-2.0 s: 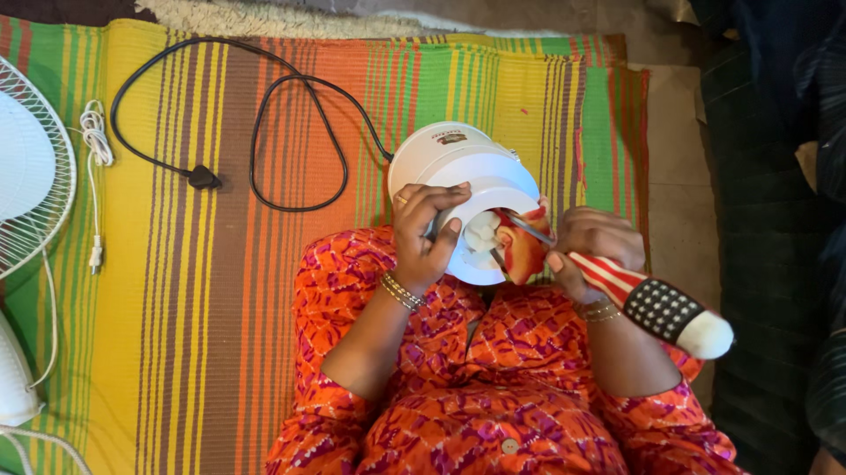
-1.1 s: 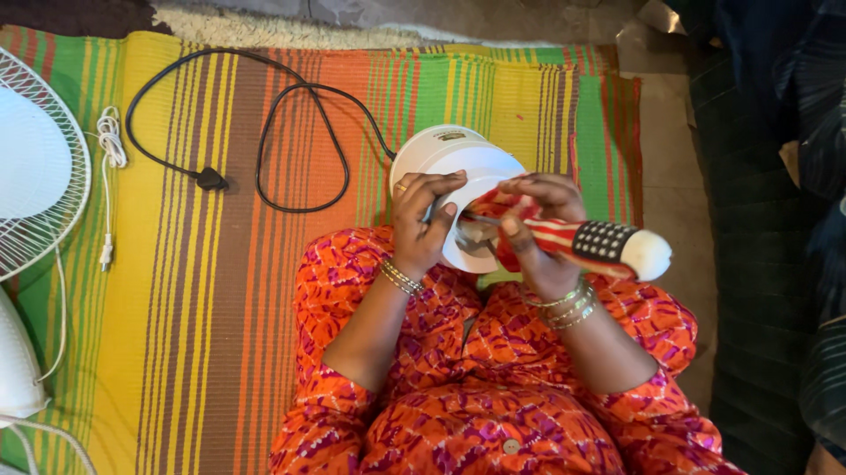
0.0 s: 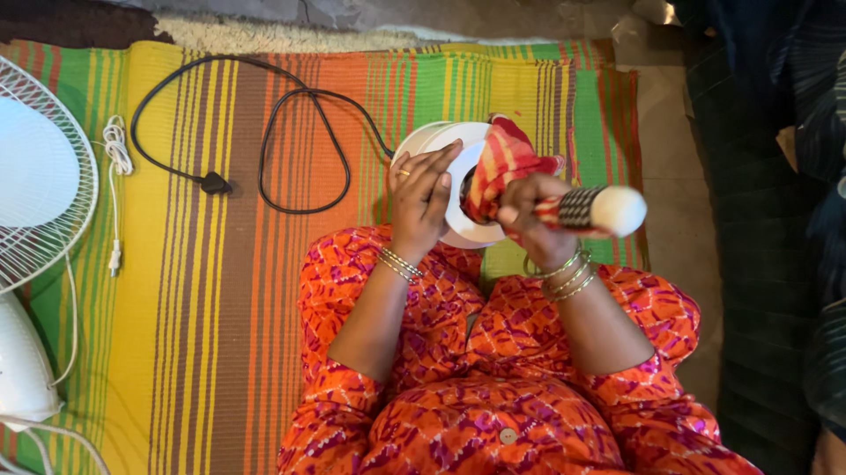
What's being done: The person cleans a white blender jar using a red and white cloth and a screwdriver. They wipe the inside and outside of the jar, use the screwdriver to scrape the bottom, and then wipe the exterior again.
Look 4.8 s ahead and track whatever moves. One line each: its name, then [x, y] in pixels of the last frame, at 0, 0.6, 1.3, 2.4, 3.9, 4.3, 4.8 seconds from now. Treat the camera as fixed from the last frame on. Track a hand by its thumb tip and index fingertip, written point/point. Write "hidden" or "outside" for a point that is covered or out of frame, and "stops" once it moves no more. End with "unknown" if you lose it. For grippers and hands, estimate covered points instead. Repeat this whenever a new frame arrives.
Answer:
red and white cloth: [504, 164] [518, 155] [499, 160] [479, 156] [514, 140] [517, 146] [511, 179]
screwdriver with flag-pattern handle: [555, 210] [623, 193] [558, 229] [571, 213] [613, 152] [604, 140] [586, 148]
left hand: [448, 172]/[458, 144] [485, 204]/[493, 174] [461, 184]/[460, 174] [442, 172]/[442, 164] [483, 181]/[492, 152] [475, 174]/[483, 146] [443, 158]/[454, 131]
right hand: [506, 212]/[526, 218] [567, 180]/[587, 188] [505, 240]/[527, 234] [526, 222]/[546, 217] [569, 141]/[588, 147] [564, 137]/[573, 138] [536, 161]/[554, 161]

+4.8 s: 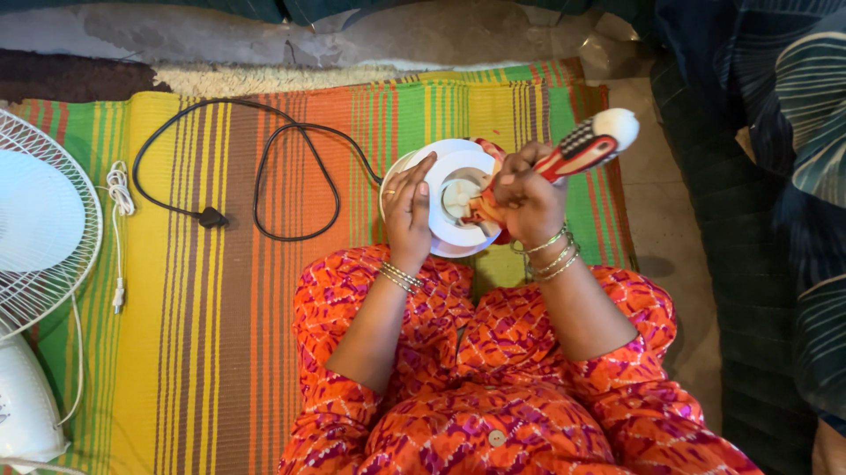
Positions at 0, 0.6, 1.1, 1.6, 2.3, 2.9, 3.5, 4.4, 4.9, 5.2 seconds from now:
white blender base: [449, 198] [445, 191] [435, 187] [437, 185] stops
red and white cloth: [490, 198] [492, 195] [473, 189] [478, 199] [634, 178] [546, 182] [505, 262] [509, 262] [520, 287] [513, 281]
screwdriver with flag-pattern handle: [555, 164] [703, 192] [512, 177] [525, 178] [775, 171] [648, 141] [532, 188] [534, 163] [541, 174] [541, 174]
left hand: [424, 183]/[433, 158] [416, 172]/[426, 147] [391, 160]/[407, 136] [393, 169]/[403, 139] [389, 170]/[401, 139] [411, 196]/[418, 186] [508, 265]/[509, 245] [510, 276]/[506, 270] [507, 281]/[505, 268] [500, 256]/[499, 252]
right hand: [511, 179]/[528, 178] [636, 177]/[653, 188] [483, 193]/[493, 177] [494, 192]/[496, 182] [744, 153]/[730, 186] [603, 144]/[614, 144] [507, 210]/[509, 204] [537, 174]/[549, 167] [528, 199]/[523, 208] [508, 238]/[496, 233]

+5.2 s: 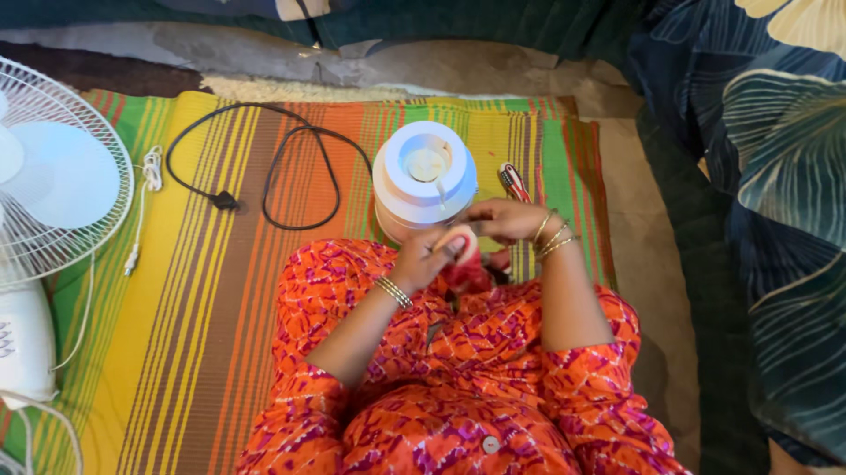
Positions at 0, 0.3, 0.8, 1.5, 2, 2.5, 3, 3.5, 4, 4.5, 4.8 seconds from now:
white blender base: [424, 181] [424, 181] [424, 181] [416, 166] [424, 181] [430, 171] [430, 169] [420, 165] [423, 171] [416, 170] [418, 165]
red and white cloth: [465, 261] [445, 246] [450, 205] [363, 169] [390, 164] [398, 186] [391, 185] [380, 192] [398, 231] [396, 224] [382, 201]
left hand: [458, 240]/[460, 242] [411, 199]/[427, 201] [433, 222]/[437, 212] [386, 175]/[377, 157] [443, 143]/[429, 106] [397, 109]/[412, 113] [413, 199]/[385, 171] [406, 204]/[375, 179] [350, 171]/[374, 169] [353, 169]/[375, 166] [373, 174]/[368, 156]
right hand: [470, 230]/[462, 228] [463, 237]/[455, 242] [473, 178]/[466, 174] [434, 138]/[443, 109] [449, 144]/[457, 110] [452, 146]/[471, 112] [461, 143]/[466, 124] [484, 140]/[462, 128] [477, 138]/[455, 128] [363, 154]/[364, 124] [392, 110]/[398, 108]

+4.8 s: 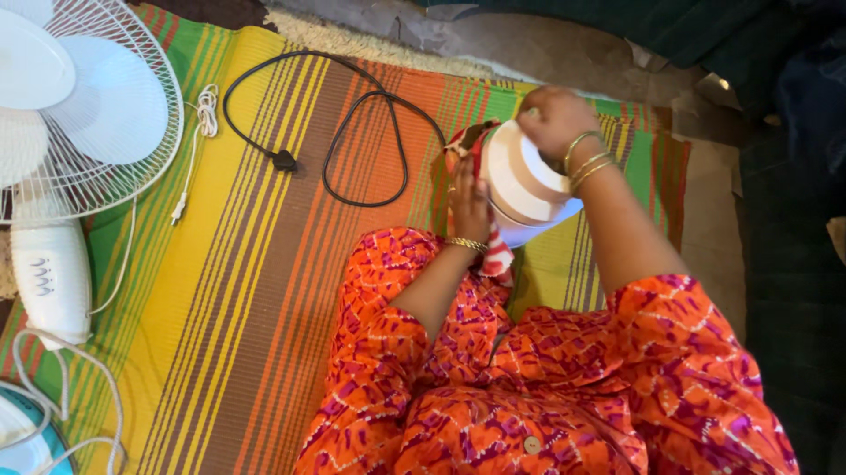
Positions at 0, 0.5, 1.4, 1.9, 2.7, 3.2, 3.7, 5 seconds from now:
white blender base: [524, 178] [564, 169] [533, 161] [526, 160] [539, 159] [552, 160] stops
red and white cloth: [478, 211] [498, 212] [496, 182] [494, 194] [494, 176] [521, 208] [545, 199] [589, 256]
left hand: [480, 183]/[469, 156] [492, 172]/[479, 156] [566, 227]/[529, 188] [545, 244]/[529, 194] [530, 234]/[528, 194] [558, 241]/[573, 208] [576, 217]/[577, 207] [577, 226]/[575, 218]
right hand: [522, 119]/[525, 115] [641, 94]/[624, 106] [571, 91]/[572, 107] [565, 91]/[566, 107] [566, 91]/[568, 107] [636, 201]/[621, 193] [602, 186]/[583, 199] [574, 245]/[571, 192]

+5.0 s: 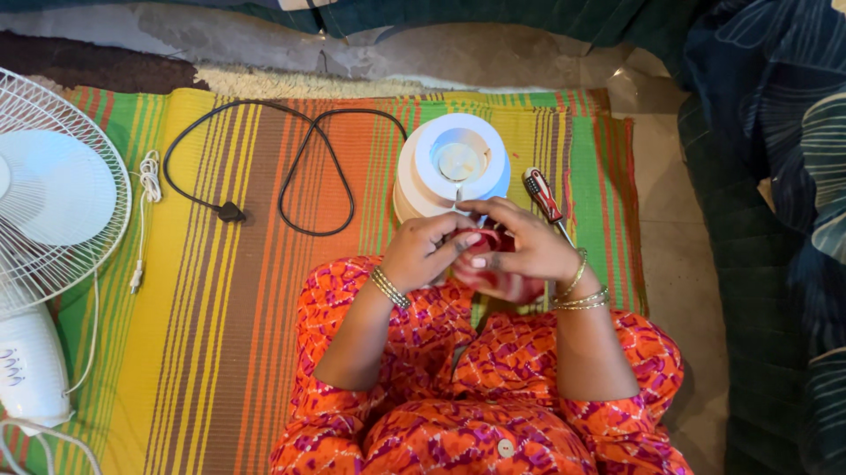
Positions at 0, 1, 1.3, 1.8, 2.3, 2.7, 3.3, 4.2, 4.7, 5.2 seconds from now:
white blender base: [451, 169] [451, 169] [451, 169] [449, 182] [454, 178] [459, 173] [460, 173] [455, 176] [461, 197] [462, 217]
red and white cloth: [492, 267] [488, 228] [505, 211] [492, 234] [488, 218] [498, 218] [489, 244] [501, 216] [474, 278] [479, 305]
screwdriver with flag-pattern handle: [549, 207] [549, 207] [549, 207] [549, 207] [549, 207] [549, 207] [549, 207] [549, 207] [549, 207] [555, 235]
left hand: [473, 239]/[475, 230] [457, 214]/[466, 212] [487, 227]/[484, 219] [441, 151]/[420, 120] [436, 165]/[430, 121] [436, 164]/[430, 118] [436, 163]/[431, 117] [431, 162]/[425, 117] [438, 174]/[429, 132] [445, 195]/[433, 151]
right hand: [475, 258]/[465, 205] [540, 194]/[517, 172] [535, 193]/[502, 174] [493, 218]/[498, 206] [488, 232]/[493, 220] [474, 242]/[491, 223] [448, 266]/[467, 247] [480, 235]/[502, 209] [435, 291]/[437, 270] [552, 215]/[549, 217]

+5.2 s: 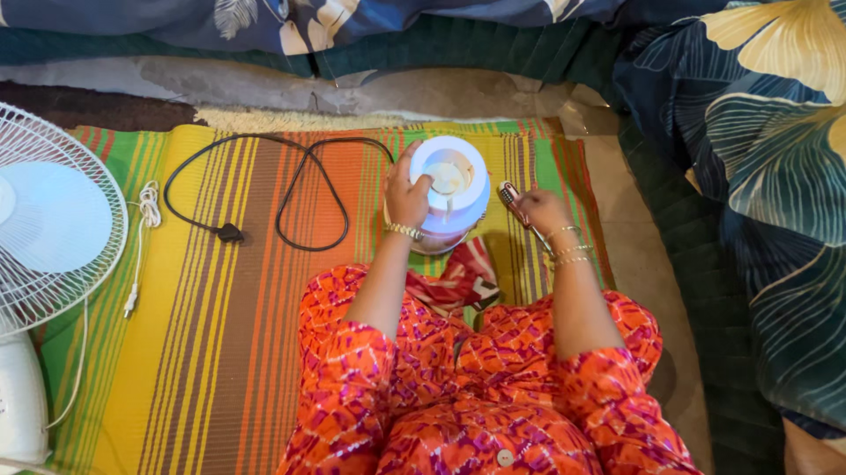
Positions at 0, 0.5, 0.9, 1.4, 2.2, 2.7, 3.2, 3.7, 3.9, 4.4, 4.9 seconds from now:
white blender base: [444, 193] [431, 199] [430, 194] [430, 192] [438, 188] [441, 189] [440, 188] [439, 191] [437, 187] [427, 174] [423, 172]
screwdriver with flag-pattern handle: [521, 214] [509, 202] [530, 164] [614, 166] [529, 206] [528, 198] [520, 203] [519, 197] [535, 203] [502, 215] [467, 250]
left hand: [429, 178]/[417, 142] [430, 224]/[417, 190] [431, 221]/[419, 184] [431, 203]/[414, 174] [448, 210]/[444, 184] [451, 212]/[448, 185] [452, 212]/[449, 185] [449, 209]/[443, 181] [439, 204]/[432, 177] [400, 157]/[391, 136] [391, 153]/[383, 133]
right hand: [518, 203]/[515, 207] [510, 213]/[521, 209] [523, 175]/[521, 181] [617, 189]/[571, 170] [504, 206]/[515, 201] [505, 191]/[521, 192] [494, 197]/[511, 193] [497, 199]/[511, 187] [508, 208]/[520, 202] [482, 208]/[487, 210] [435, 245]/[445, 244]

